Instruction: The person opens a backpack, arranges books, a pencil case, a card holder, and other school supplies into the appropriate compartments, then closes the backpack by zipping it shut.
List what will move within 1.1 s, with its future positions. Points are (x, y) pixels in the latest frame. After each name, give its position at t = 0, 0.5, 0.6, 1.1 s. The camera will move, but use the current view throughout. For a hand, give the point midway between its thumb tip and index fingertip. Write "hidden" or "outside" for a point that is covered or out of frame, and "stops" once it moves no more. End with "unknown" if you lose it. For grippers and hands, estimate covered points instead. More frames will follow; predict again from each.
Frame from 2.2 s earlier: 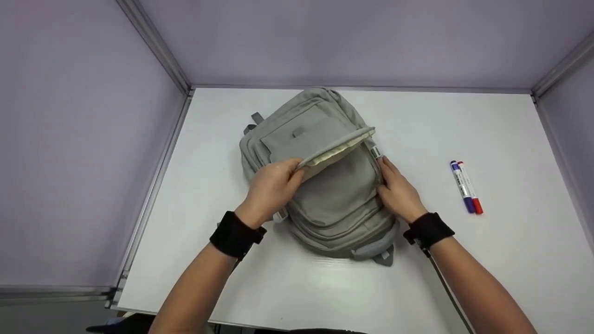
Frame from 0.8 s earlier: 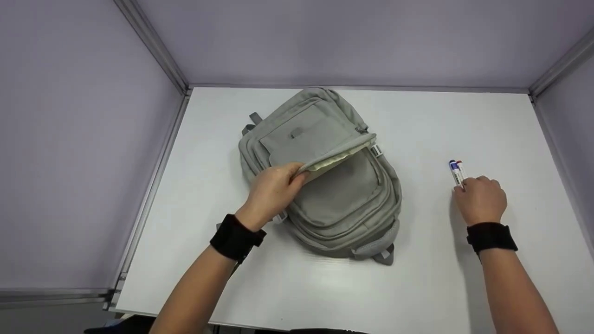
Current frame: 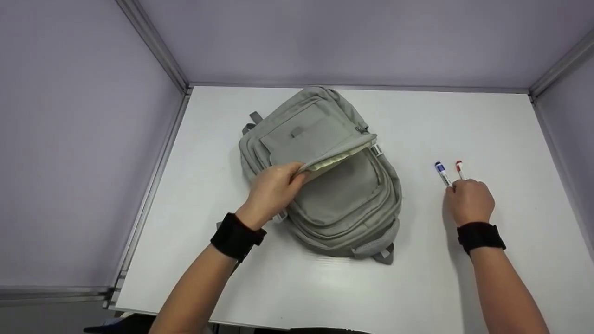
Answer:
blue-capped marker: (448, 184) (445, 177) (443, 173) (417, 160)
right hand: (450, 189) (449, 180) (448, 176) (421, 162)

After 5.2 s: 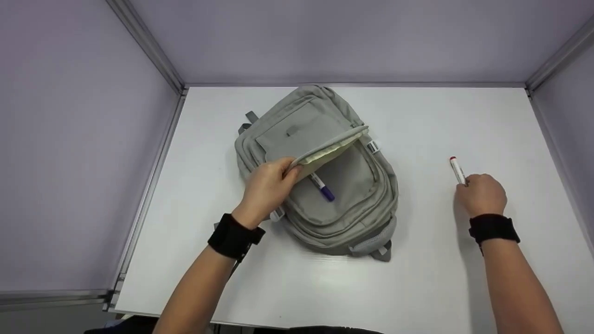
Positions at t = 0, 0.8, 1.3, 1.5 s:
red-capped marker: (461, 180) (443, 161) (389, 165) (372, 169)
right hand: (461, 185) (443, 165) (393, 167) (376, 172)

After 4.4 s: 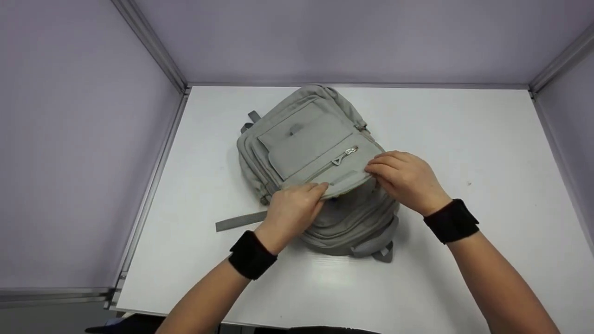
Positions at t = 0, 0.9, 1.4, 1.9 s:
left hand: (324, 187) (330, 214) (328, 210) (280, 186)
right hand: (369, 167) (374, 189) (373, 180) (372, 150)

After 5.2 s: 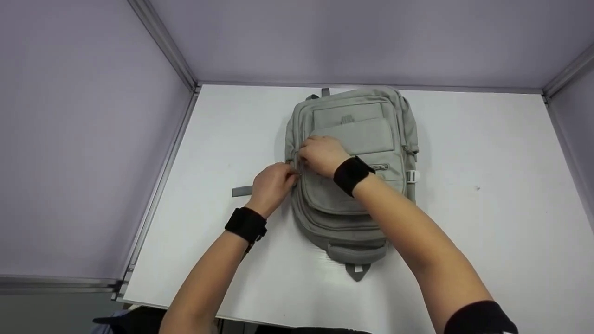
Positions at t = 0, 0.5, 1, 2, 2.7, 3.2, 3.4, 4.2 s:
left hand: (298, 175) (298, 187) (299, 190) (302, 201) (322, 218) (321, 221) (323, 224) (322, 206)
right hand: (306, 158) (306, 159) (305, 162) (306, 182) (307, 183) (330, 202) (335, 219) (329, 221)

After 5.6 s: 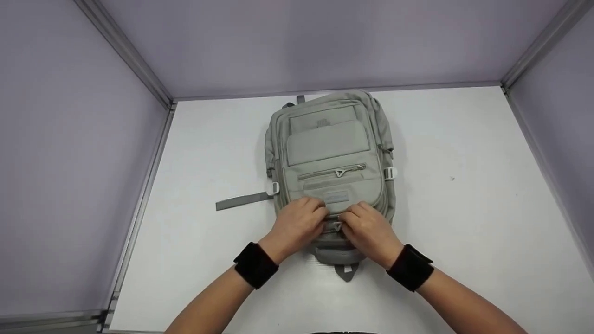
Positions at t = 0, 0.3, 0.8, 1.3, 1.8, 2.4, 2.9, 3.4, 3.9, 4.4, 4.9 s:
left hand: (325, 213) (337, 213) (332, 212) (334, 211) (345, 210) (372, 197) (375, 202) (373, 198) stops
right hand: (343, 218) (345, 217) (349, 218) (376, 211) (387, 201) (388, 204) (384, 203) (389, 190) (387, 166) (381, 149) (382, 149)

